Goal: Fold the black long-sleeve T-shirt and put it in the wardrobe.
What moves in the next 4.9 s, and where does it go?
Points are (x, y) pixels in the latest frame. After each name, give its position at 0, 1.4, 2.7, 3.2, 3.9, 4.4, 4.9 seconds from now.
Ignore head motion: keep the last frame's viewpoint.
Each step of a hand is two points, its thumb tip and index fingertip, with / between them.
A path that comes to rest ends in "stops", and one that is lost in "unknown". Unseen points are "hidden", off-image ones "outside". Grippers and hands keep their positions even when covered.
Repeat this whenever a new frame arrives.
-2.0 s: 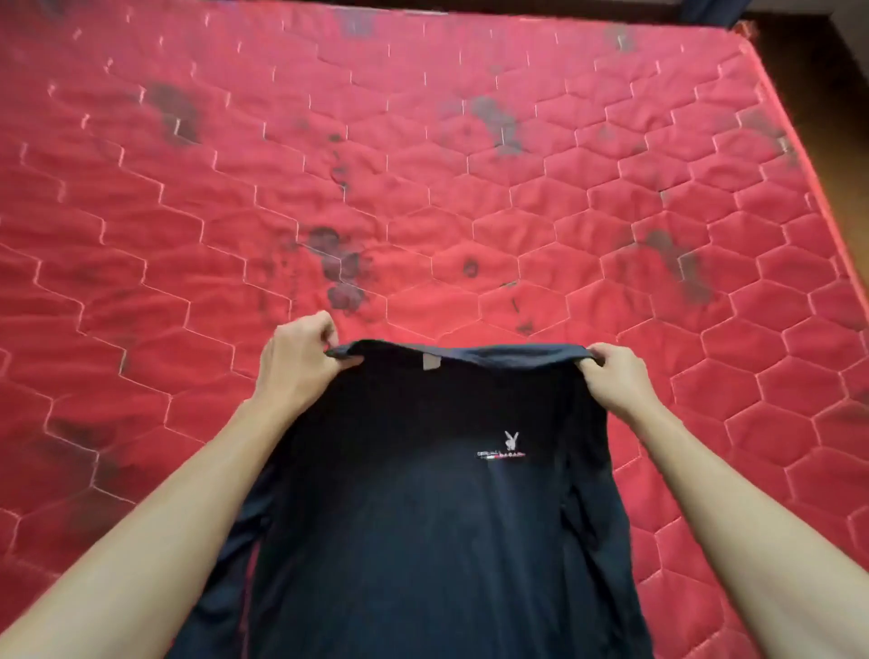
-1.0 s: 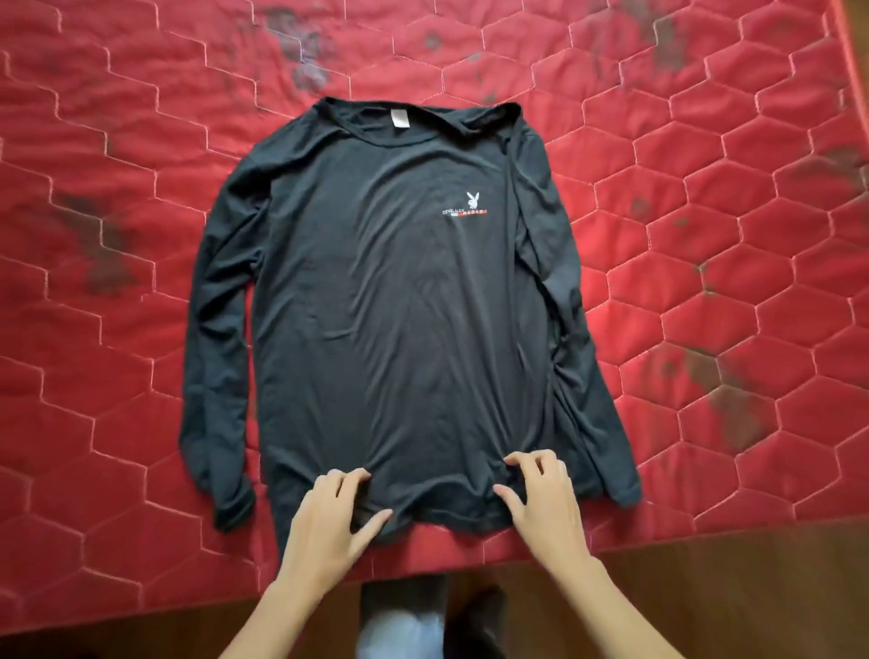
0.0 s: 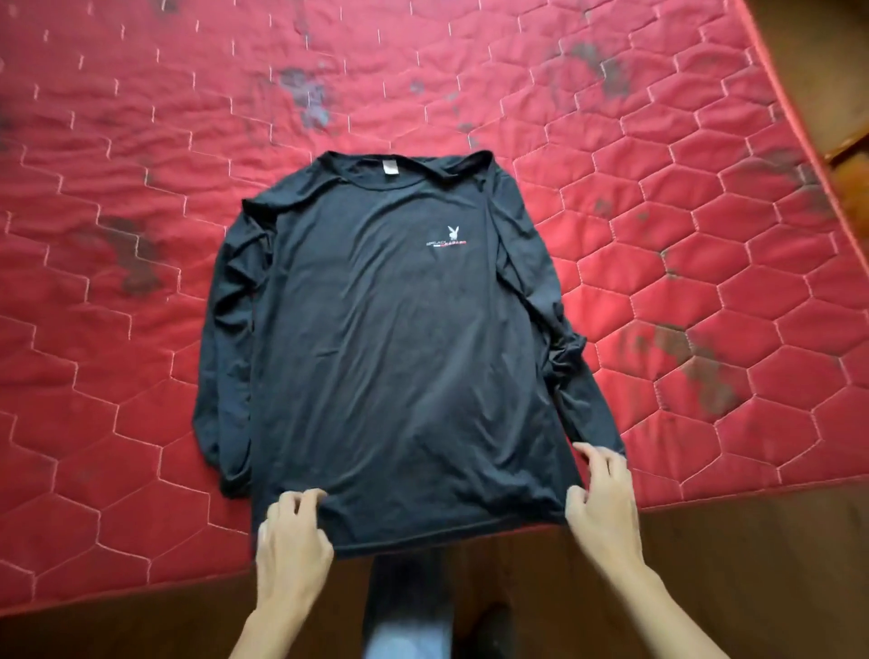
black long-sleeve T-shirt: (401, 353) (577, 204) (367, 300) (381, 308) (285, 245) (389, 272) (404, 337)
left hand: (308, 561)/(322, 518) (836, 276)/(827, 246) (284, 258)/(270, 253) (217, 363)/(205, 373) (75, 282)/(110, 278) (301, 256)/(311, 250) (305, 399)/(276, 410)
right hand: (579, 495)/(576, 450) outside (366, 304)/(362, 272) (270, 362)/(259, 348) (71, 292)/(69, 278) (482, 213)/(493, 196) (507, 407)/(523, 402)

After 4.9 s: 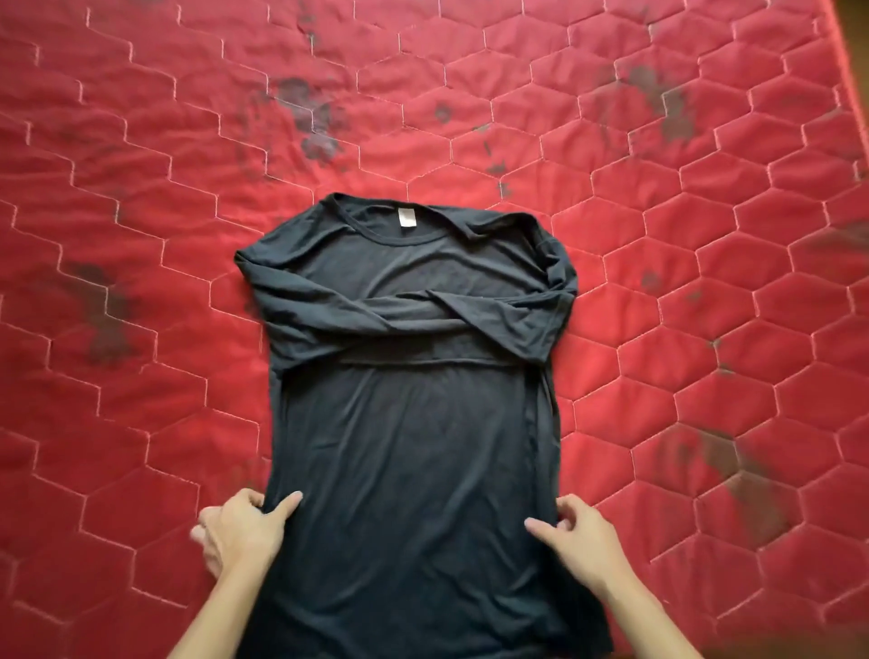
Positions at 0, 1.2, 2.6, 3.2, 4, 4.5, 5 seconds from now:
black long-sleeve T-shirt: (414, 428) (388, 398) (409, 402) (316, 412) (326, 449) (320, 445) (298, 465)
left hand: (299, 499)/(266, 510) (208, 451)/(215, 450) (283, 443)/(275, 455) (217, 438)/(274, 457) (310, 425)/(291, 393) (239, 445)/(226, 472) (240, 509)/(239, 514)
right hand: (529, 530)/(547, 523) (594, 464)/(579, 456) (538, 410)/(539, 395) (304, 471)/(319, 447) (380, 520)/(383, 519) (377, 527)/(377, 526) (364, 497)/(364, 487)

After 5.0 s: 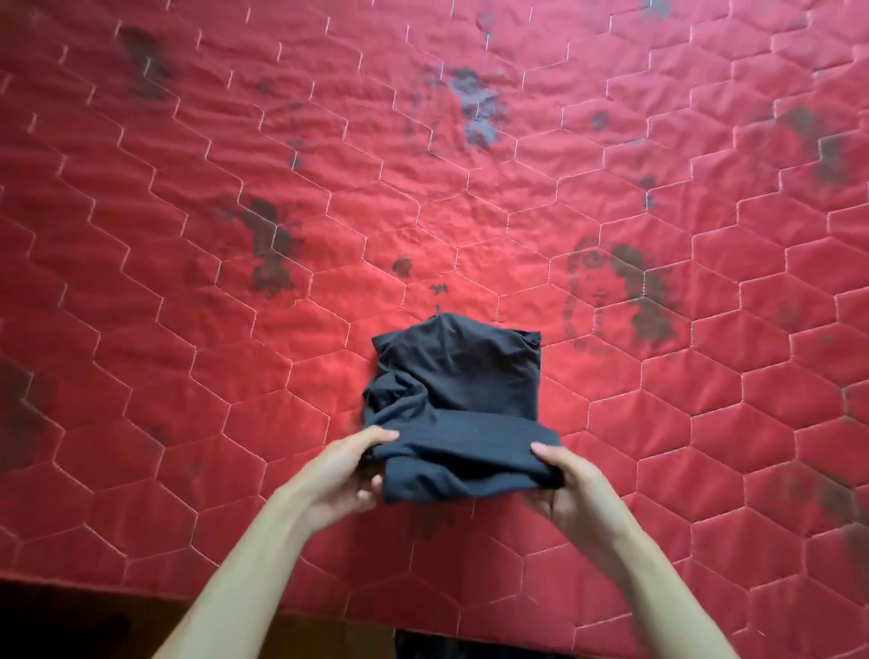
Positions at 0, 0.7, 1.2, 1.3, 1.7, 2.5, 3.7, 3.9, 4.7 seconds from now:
black long-sleeve T-shirt: (459, 410) (454, 366) (160, 423) outside hidden hidden hidden hidden hidden
left hand: (401, 438)/(399, 442) (411, 372)/(399, 369) (34, 444)/(231, 443) outside unknown
right hand: (526, 450)/(513, 443) (488, 373)/(486, 387) (85, 643)/(95, 533) unknown

